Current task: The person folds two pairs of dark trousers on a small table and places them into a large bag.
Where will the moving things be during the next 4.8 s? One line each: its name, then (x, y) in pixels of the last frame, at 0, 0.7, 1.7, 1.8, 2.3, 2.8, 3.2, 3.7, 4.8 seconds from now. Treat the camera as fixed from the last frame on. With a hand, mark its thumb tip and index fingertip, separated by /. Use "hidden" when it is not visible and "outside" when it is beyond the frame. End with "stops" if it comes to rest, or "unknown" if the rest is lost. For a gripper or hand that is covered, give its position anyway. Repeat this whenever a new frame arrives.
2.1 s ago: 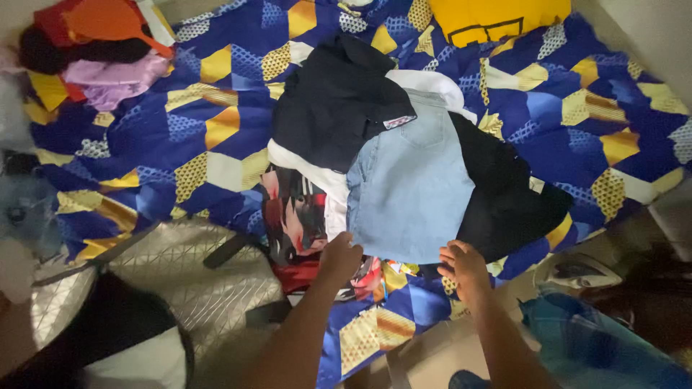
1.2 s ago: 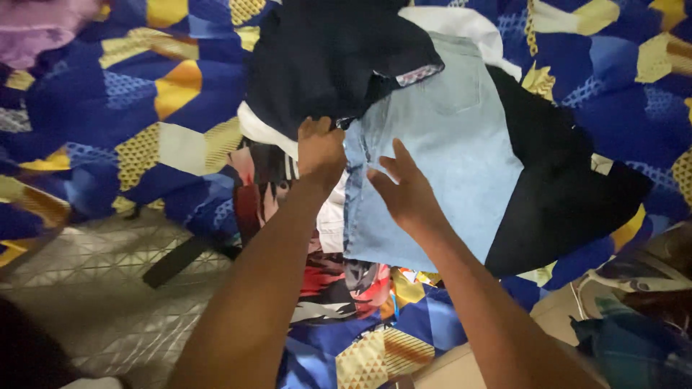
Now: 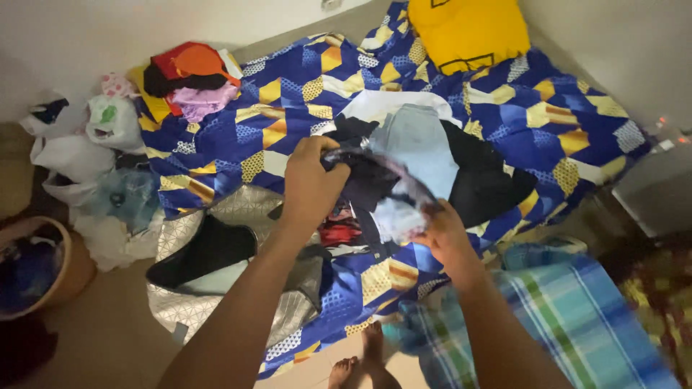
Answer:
dark navy trousers: (370, 178) (456, 222) outside outside outside outside outside outside outside
left hand: (343, 165)/(334, 146) (435, 318)/(380, 215) outside/(654, 385) outside/(611, 386) (472, 352)/(473, 329) (478, 305)/(470, 312) (561, 290)/(559, 282) (466, 318)/(450, 325) (499, 353)/(488, 329)
right hand: (422, 209)/(422, 202) (463, 220)/(486, 192) outside outside outside outside outside outside outside

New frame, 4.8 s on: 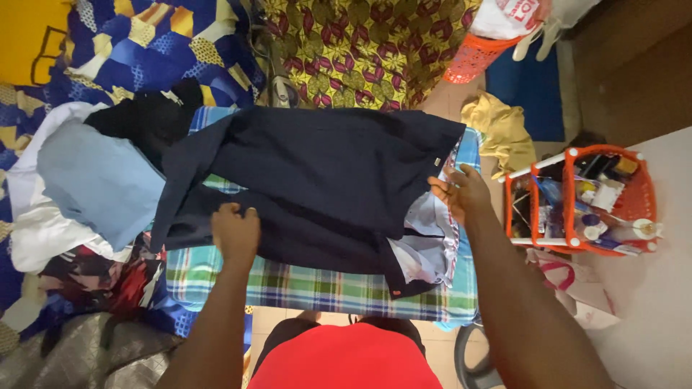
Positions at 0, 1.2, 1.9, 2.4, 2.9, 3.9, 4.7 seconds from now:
left hand: (252, 211)/(236, 207) (263, 211)/(255, 204) (229, 236)/(207, 218) (208, 228)/(169, 220) (192, 225)/(196, 223) (191, 209)/(200, 214) (198, 216)/(206, 212)
right hand: (452, 170)/(459, 164) (462, 142)/(469, 143) (378, 286)/(396, 259) (446, 246)/(446, 234) (419, 283)/(438, 237) (446, 233)/(452, 229) (470, 239)/(462, 230)

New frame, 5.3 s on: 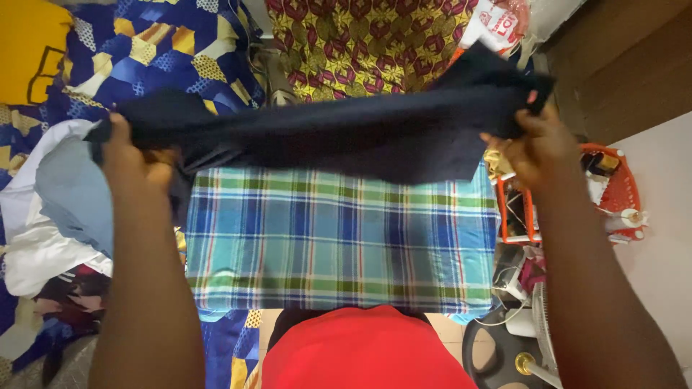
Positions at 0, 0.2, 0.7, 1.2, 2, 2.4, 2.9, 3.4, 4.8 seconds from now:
dark navy trousers: (335, 135) (340, 160) (347, 218) (344, 210) (342, 212) (342, 215) (349, 194) (345, 195) (340, 241)
left hand: (117, 121)/(124, 116) (146, 163)/(145, 155) (199, 246)/(182, 242) (258, 183)/(248, 169) (242, 163)/(227, 155) (230, 150)/(230, 142) (204, 124)/(204, 114) (204, 122)/(201, 119) (251, 224)/(242, 208)
right hand: (522, 111)/(521, 86) (525, 181)/(517, 166) (460, 263)/(472, 251) (435, 173)/(445, 151) (440, 185)/(450, 176) (456, 183)/(467, 150) (470, 132)/(477, 122) (475, 142)/(487, 134) (470, 231)/(475, 241)

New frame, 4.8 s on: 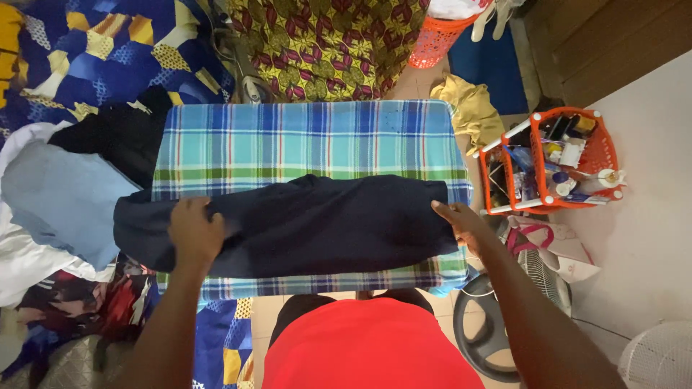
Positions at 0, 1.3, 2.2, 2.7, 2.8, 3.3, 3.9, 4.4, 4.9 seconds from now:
dark navy trousers: (308, 227) (320, 190) (272, 197) (309, 184) (313, 185) (271, 187) (306, 191) (285, 190) (276, 189)
left hand: (215, 217)/(205, 202) (211, 169)/(200, 162) (211, 152)/(207, 154) (166, 203)/(146, 195) (172, 204)/(162, 193) (91, 158)/(80, 158) (165, 217)/(170, 217) (91, 215)/(96, 210) (86, 209)/(76, 205)
right hand: (438, 206)/(445, 216) (457, 185)/(474, 171) (220, 165)/(219, 133) (382, 145)/(400, 143) (397, 147)/(415, 129) (297, 148)/(297, 119) (260, 229)/(260, 217) (270, 230)/(269, 216) (268, 224)/(269, 211)

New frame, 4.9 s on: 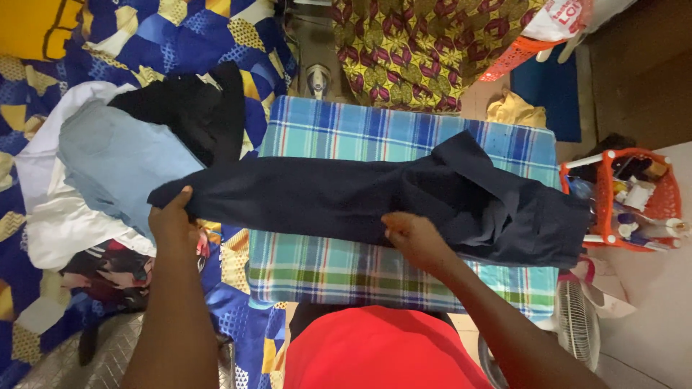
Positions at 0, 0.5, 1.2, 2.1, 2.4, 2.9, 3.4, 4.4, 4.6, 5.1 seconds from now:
dark navy trousers: (395, 200) (422, 201) (467, 209) (406, 203) (399, 201) (417, 203) (426, 204) (420, 207) (422, 210) (407, 210)
left hand: (189, 188)/(177, 181) (296, 164)/(291, 153) (389, 141)/(377, 140) (187, 166)/(200, 164) (169, 187)/(167, 161) (305, 160)/(304, 155) (367, 206)/(361, 198) (373, 149)/(371, 146) (330, 176)/(325, 165) (329, 168)/(321, 163)
right hand: (388, 236)/(385, 222) (502, 191)/(540, 164) (625, 172)/(626, 139) (457, 247)/(461, 212) (455, 243)/(461, 209) (455, 238)/(465, 207) (464, 257)/(467, 248) (470, 242)/(467, 223) (459, 187)/(458, 183) (421, 170)/(426, 166)

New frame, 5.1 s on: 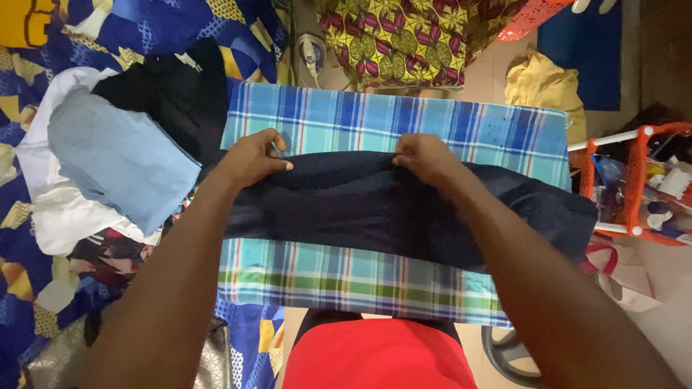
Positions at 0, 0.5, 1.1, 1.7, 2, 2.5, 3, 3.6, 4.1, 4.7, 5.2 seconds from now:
dark navy trousers: (378, 207) (377, 202) (378, 197) (370, 190) (374, 190) (397, 188) (402, 191) (386, 188) (392, 184) (398, 189) (381, 189)
left hand: (290, 163)/(283, 157) (270, 163)/(259, 156) (274, 147)/(261, 149) (252, 173)/(246, 164) (238, 132)/(232, 128) (304, 178)/(307, 186) (280, 177)/(269, 176) (155, 149)/(155, 143) (223, 184)/(229, 196) (222, 186)/(226, 187) (210, 199)/(216, 192)
right hand: (395, 162)/(402, 157) (389, 162)/(400, 153) (388, 151)/(402, 147) (352, 204)/(354, 177) (363, 227)/(364, 195) (558, 245)/(614, 254) (565, 252)/(571, 252) (542, 246)/(558, 240) (545, 243)/(550, 235) (571, 252)/(581, 246) (431, 145)/(429, 141)

